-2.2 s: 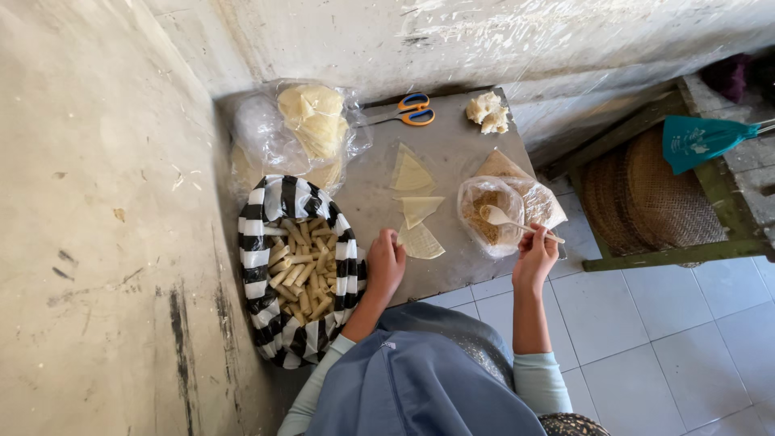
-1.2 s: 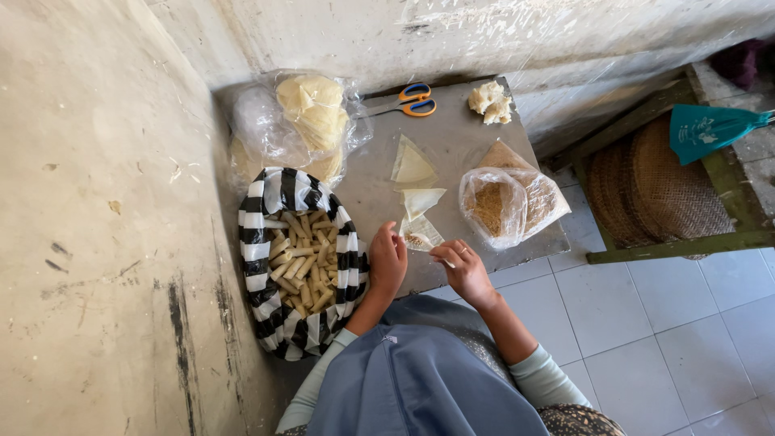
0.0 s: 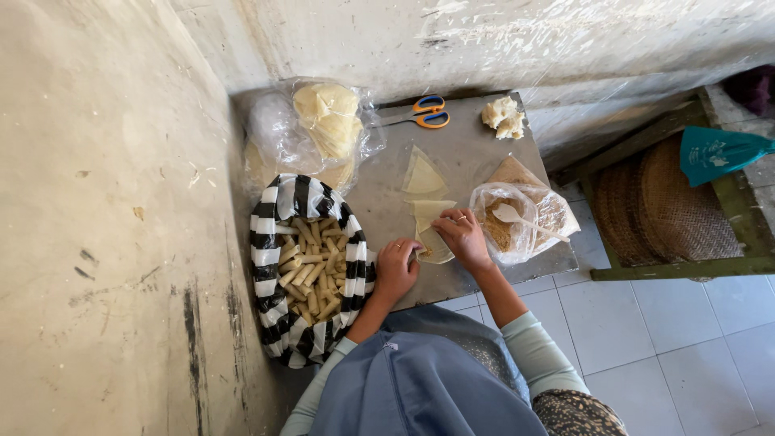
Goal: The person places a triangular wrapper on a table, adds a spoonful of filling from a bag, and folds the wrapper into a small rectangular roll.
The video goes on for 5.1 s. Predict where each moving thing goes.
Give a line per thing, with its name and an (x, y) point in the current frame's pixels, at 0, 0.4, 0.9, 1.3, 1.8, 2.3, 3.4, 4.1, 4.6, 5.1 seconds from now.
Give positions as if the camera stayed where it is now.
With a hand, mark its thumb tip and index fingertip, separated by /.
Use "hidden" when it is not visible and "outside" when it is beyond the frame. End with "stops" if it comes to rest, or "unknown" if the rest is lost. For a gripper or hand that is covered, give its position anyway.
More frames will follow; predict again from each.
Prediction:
triangular pastry wrapper: (432, 247) (434, 247) (433, 246) (429, 242) (427, 238) (427, 236) (424, 239) (421, 239) (419, 249) (415, 235)
left hand: (413, 262)/(418, 248) (414, 262)/(419, 249) (414, 259)/(420, 250) (415, 255)/(419, 246) (417, 252)/(418, 249) (414, 256)/(419, 249) (415, 248)/(415, 244) (418, 246)/(415, 243) (412, 245)/(402, 230) (394, 245)/(386, 227)
right hand: (437, 231)/(436, 224) (436, 211)/(438, 210) (454, 203)/(454, 189) (441, 253)/(451, 248) (428, 262)/(440, 234) (428, 262)/(440, 232) (432, 253)/(430, 245) (429, 250)/(429, 245) (439, 266)/(425, 248) (414, 242)/(409, 222)

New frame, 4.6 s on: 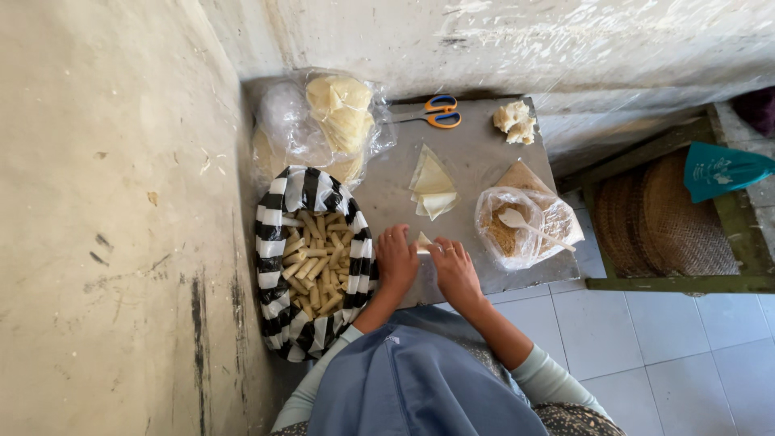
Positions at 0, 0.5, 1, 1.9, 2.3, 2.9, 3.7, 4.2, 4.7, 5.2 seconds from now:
triangular pastry wrapper: (423, 246) (419, 232) (442, 212) hidden hidden hidden hidden hidden hidden hidden
triangular pastry wrapper: (430, 174) (430, 174) (430, 174) (430, 174) (430, 177) (434, 227) (434, 234) (424, 227) stops
triangular pastry wrapper: hidden hidden hidden hidden hidden (428, 181) (429, 219) (428, 179) stops
left hand: (415, 242)/(406, 227) (398, 241)/(390, 222) (421, 226)/(409, 212) (424, 213)/(418, 209) (441, 205)/(439, 193) (434, 226)/(425, 214) (416, 240)/(411, 230) (409, 240)/(404, 227) stops
right hand: (441, 264)/(429, 245) (418, 239)/(413, 218) (437, 211)/(435, 204) (445, 216)/(439, 210) (460, 204)/(466, 187) (457, 216)/(456, 212) (442, 197)/(442, 197) (434, 193)/(444, 183) (528, 230)/(546, 238) (539, 227)/(530, 227)

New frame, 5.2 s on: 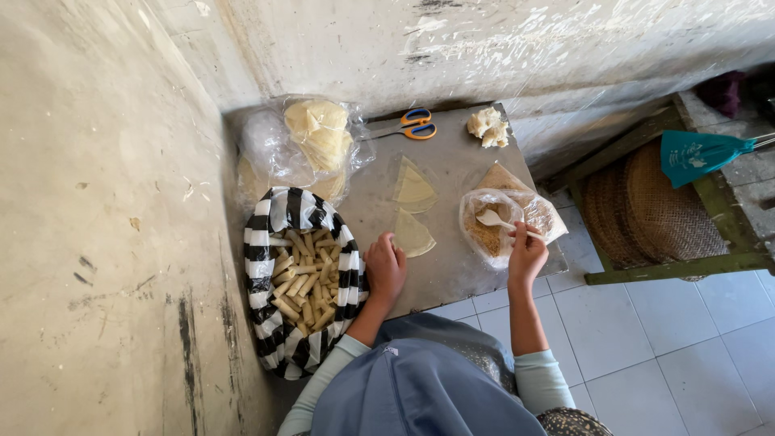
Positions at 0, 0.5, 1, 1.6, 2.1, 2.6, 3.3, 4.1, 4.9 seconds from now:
white plastic spoon: (506, 225) (509, 228) (439, 241) (503, 216) stops
right hand: (522, 223)/(514, 224) (535, 234)/(523, 231) (451, 244)/(445, 243) (515, 215)/(523, 210) (435, 242)/(446, 232) (412, 252)/(421, 225) (405, 239)/(411, 225) (413, 237)/(414, 230) (422, 260)/(411, 250)

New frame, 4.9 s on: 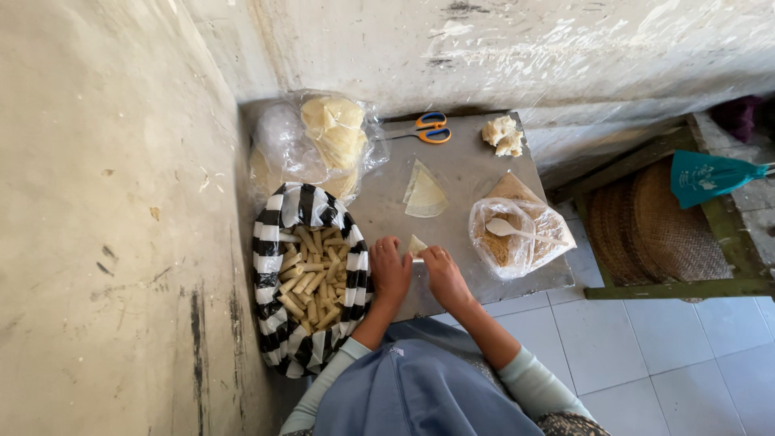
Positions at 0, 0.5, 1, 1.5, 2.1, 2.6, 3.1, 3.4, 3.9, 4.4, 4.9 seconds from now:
white plastic spoon: (517, 233) (517, 233) (517, 233) (517, 233) (510, 232) (500, 236) (450, 245) (452, 250) (514, 234) stops
triangular pastry wrapper: (417, 252) (412, 226) (346, 249) hidden hidden hidden hidden hidden hidden hidden hidden
triangular pastry wrapper: (425, 194) (425, 194) (425, 194) (426, 219) (428, 229) (425, 237) (425, 237) (425, 237) (426, 236) (425, 232) (422, 225)
left hand: (410, 254)/(397, 242) (395, 245)/(387, 229) (436, 237)/(424, 211) (438, 243)/(427, 237) (422, 241)/(408, 234) (417, 252)/(406, 236) (414, 253)/(403, 233) (413, 253)/(401, 230) (418, 260)/(406, 233) (414, 257)/(417, 245) (416, 247)/(416, 242)
right hand: (429, 265)/(418, 254) (428, 240)/(414, 208) (372, 251)/(369, 229) (561, 240)/(575, 242) (534, 236)/(522, 234) (535, 240)/(523, 241) (465, 249)/(459, 247) (460, 257)/(458, 254) (534, 239)/(556, 238) (436, 242)/(449, 236) (423, 247)/(430, 233)

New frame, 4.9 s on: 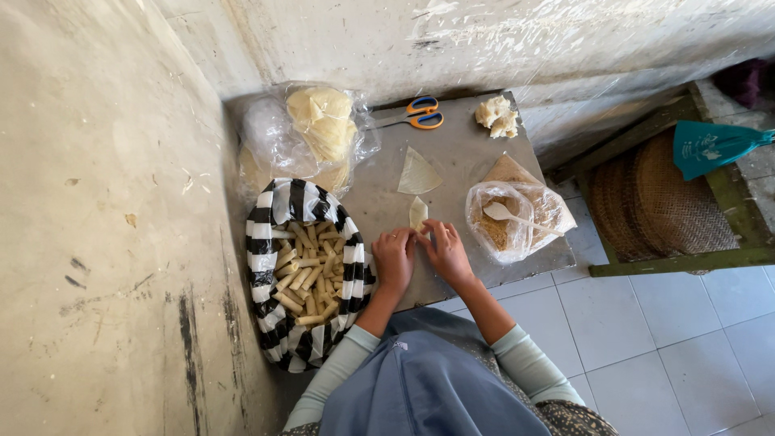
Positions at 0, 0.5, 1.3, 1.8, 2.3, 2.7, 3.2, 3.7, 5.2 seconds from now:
white plastic spoon: (515, 218) (515, 218) (515, 218) (515, 218) (515, 218) (515, 218) (515, 218) (514, 223) (449, 227)
triangular pastry wrapper: (418, 217) (415, 218) (417, 221) (418, 238) (416, 231) (414, 221) (302, 286) hidden hidden
triangular pastry wrapper: (418, 174) (418, 174) (418, 174) (418, 174) (418, 174) (418, 174) (418, 174) (439, 155) (420, 221)
left hand: (413, 239)/(413, 234) (410, 230)/(405, 227) (413, 230)/(408, 229) (412, 242)/(406, 241) (403, 235)/(390, 226) (401, 235)/(389, 217) (405, 195)/(398, 195) (436, 143)/(429, 137) (407, 238)/(396, 218)
right hand: (420, 239)/(427, 224) (418, 227)/(423, 221) (423, 234)/(424, 228) (424, 240)/(424, 237) (432, 249)/(422, 222) (427, 230)/(414, 205) (378, 258)/(374, 229) (547, 235)/(554, 232) (471, 230)/(464, 226)

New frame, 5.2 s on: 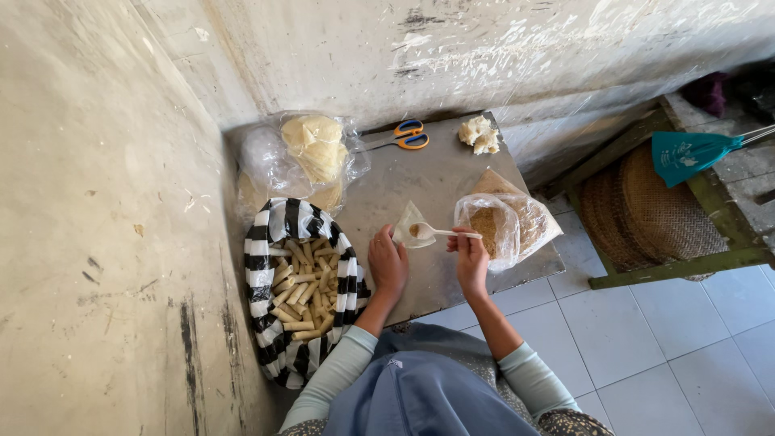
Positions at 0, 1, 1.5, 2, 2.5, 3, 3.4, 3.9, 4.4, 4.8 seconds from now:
white plastic spoon: (441, 231) (500, 226) stops
left hand: (402, 245)/(391, 226) (399, 249)/(399, 231) (401, 242)/(404, 236) (400, 242)/(402, 236) (401, 233)/(395, 222) (402, 234)/(395, 218) (406, 234)/(395, 218) (407, 239)/(405, 237) (407, 240)/(394, 229) (395, 244)/(383, 233)
right hand: (462, 234)/(455, 230) (520, 230)/(550, 229) (428, 239)/(439, 233) (409, 243)/(415, 232) (412, 232)/(415, 221) (417, 236)/(413, 231) (416, 235)/(420, 231) (419, 242)/(420, 238) (430, 249)/(418, 241) (421, 222)/(412, 198)

